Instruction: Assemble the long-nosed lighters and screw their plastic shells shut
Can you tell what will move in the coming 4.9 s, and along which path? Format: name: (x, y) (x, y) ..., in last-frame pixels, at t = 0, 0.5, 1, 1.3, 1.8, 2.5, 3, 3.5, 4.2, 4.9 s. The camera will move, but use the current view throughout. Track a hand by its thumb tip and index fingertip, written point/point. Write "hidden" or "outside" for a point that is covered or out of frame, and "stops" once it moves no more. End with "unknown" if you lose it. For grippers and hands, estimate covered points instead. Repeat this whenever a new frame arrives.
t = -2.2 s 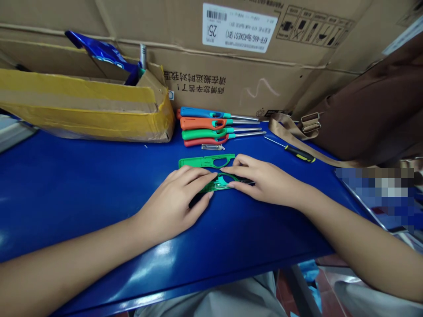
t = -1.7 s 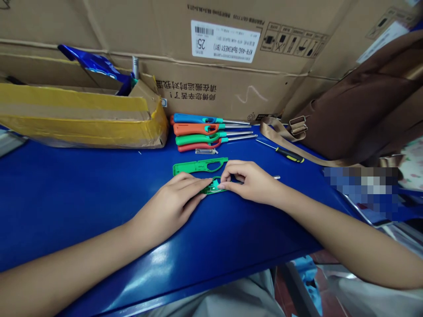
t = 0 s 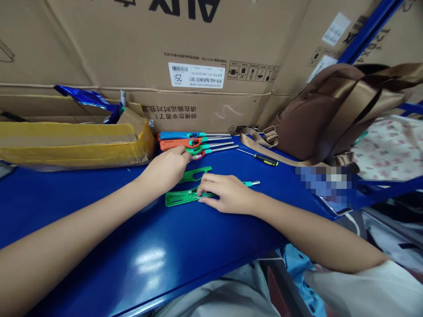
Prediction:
small clear fuel tank: (193, 168) (184, 188) (184, 192) (185, 189) (186, 196) (187, 197) (187, 198) (188, 199) (188, 199) (184, 197)
left hand: (188, 160)/(193, 160) (186, 196)/(188, 187) (185, 198)/(191, 188) (178, 194)/(190, 184) (181, 195)/(191, 192) (182, 196)/(192, 194) (184, 197)/(194, 196) (185, 198)/(195, 197) (185, 198)/(195, 198) (188, 202)/(193, 192)

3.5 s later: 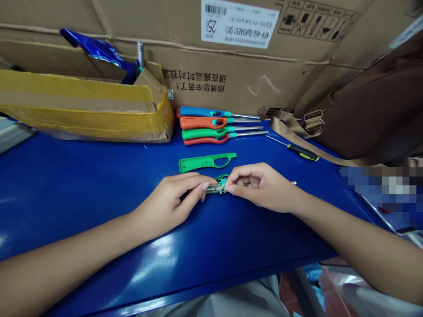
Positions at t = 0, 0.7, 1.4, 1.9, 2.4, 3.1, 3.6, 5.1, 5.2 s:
small clear fuel tank: (212, 188) (212, 188) (207, 185) (208, 186) (208, 187) (201, 188) (201, 188) (206, 188) (211, 188)
left hand: (208, 186)/(220, 187) (209, 187)/(220, 188) (211, 192)/(218, 181) (211, 192)/(216, 184) (211, 190)/(216, 183) (205, 192)/(206, 187) (201, 189)/(206, 187) (202, 195)/(212, 184) (204, 201)/(217, 182)
right hand: (222, 191)/(228, 193) (222, 189)/(223, 192) (224, 185)/(228, 186) (224, 186)/(226, 186) (222, 186)/(224, 188) (235, 185)/(221, 178) (233, 196)/(212, 184) (234, 207)/(214, 182) (236, 208)/(215, 181)

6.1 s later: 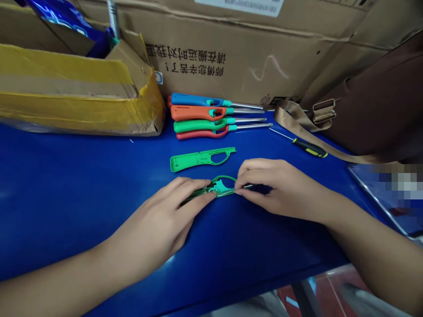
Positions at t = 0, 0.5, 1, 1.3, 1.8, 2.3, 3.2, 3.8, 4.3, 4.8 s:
green long-nosed lighter body: (221, 187) (220, 187) (220, 188) (220, 188) (219, 189) (218, 189) (213, 189) stops
left hand: (196, 209)/(220, 193) (194, 212)/(216, 193) (204, 206)/(213, 189) (204, 204)/(214, 188) (203, 202)/(214, 188) (204, 202)/(212, 193) (188, 238)/(195, 210) (189, 226)/(198, 202) (187, 224)/(199, 203) (185, 214)/(198, 196)
right hand: (242, 190)/(238, 195) (242, 199)/(238, 206) (239, 202)/(241, 210) (242, 204)/(239, 210) (242, 204)/(236, 211) (240, 205)/(235, 209) (240, 187)/(226, 180) (239, 207)/(220, 184) (239, 218)/(219, 191) (243, 192)/(245, 197)

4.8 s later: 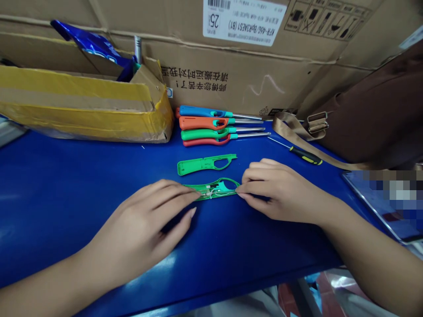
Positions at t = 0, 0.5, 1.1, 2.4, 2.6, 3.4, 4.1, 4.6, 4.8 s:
green long-nosed lighter body: (218, 189) (216, 189) (215, 191) (221, 197) stops
green plastic shell half: (205, 164) (205, 164) (205, 165) (214, 184) (215, 187) stops
left hand: (193, 212)/(204, 196) (184, 209)/(189, 190) (187, 213)/(193, 195) (189, 203)/(196, 180) (192, 205)/(197, 184) (196, 203)/(200, 185) stops
right hand: (243, 194)/(246, 199) (245, 190)/(242, 192) (246, 171)/(229, 167) (238, 173)/(240, 169) (235, 185)/(224, 169) (228, 197)/(222, 182) stops

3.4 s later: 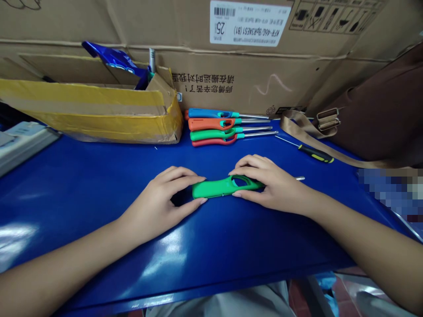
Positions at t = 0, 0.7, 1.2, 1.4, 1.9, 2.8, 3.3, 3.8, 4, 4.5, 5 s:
green long-nosed lighter body: (226, 192) (226, 192) (226, 192) (226, 192) (226, 193) (223, 192) (223, 193) (222, 189) (219, 193) (221, 202) (221, 194)
green plastic shell half: (222, 186) (222, 187) (222, 187) (222, 187) (222, 187) (221, 188) (220, 190) (219, 185) (217, 191) (218, 199) (217, 191)
left hand: (205, 198)/(208, 182) (204, 199)/(208, 184) (204, 199)/(209, 183) (204, 199)/(209, 184) (204, 199)/(208, 184) (201, 200)/(210, 184) (198, 201)/(208, 186) (201, 201)/(206, 188) (204, 203)/(210, 191) (212, 210)/(218, 204) (211, 188)/(214, 182)
right hand: (235, 194)/(229, 180) (235, 194)/(228, 180) (235, 194)/(228, 180) (236, 195)/(228, 180) (235, 195)/(228, 180) (238, 192)/(224, 181) (237, 195)/(228, 186) (245, 190)/(240, 184) (241, 196)/(235, 189) (228, 208)/(228, 201) (228, 209)/(218, 181)

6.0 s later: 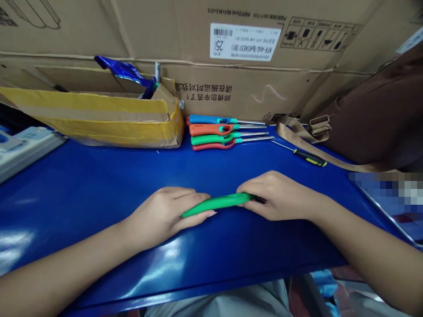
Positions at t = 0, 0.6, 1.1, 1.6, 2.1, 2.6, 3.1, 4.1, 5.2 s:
green long-nosed lighter body: (222, 203) (223, 196) (220, 197) (219, 197) (217, 199) (221, 203) (220, 212) (209, 177) (209, 194)
green plastic shell half: (218, 202) (219, 194) (216, 195) (216, 195) (214, 198) (217, 201) (217, 210) (206, 176) (206, 192)
left hand: (212, 216)/(215, 205) (208, 207)/(209, 200) (208, 209)/(213, 198) (211, 208)/(215, 194) (212, 213)/(216, 199) (212, 214)/(220, 200) (221, 220)/(228, 210) (196, 187)/(199, 182) (206, 204)/(209, 203)
right hand: (240, 205)/(239, 204) (236, 199)/(245, 197) (234, 201)/(238, 196) (239, 195)/(234, 190) (236, 198)/(232, 194) (231, 207)/(226, 199) (227, 206)/(226, 204) (247, 176)/(246, 175) (240, 192)/(235, 188)

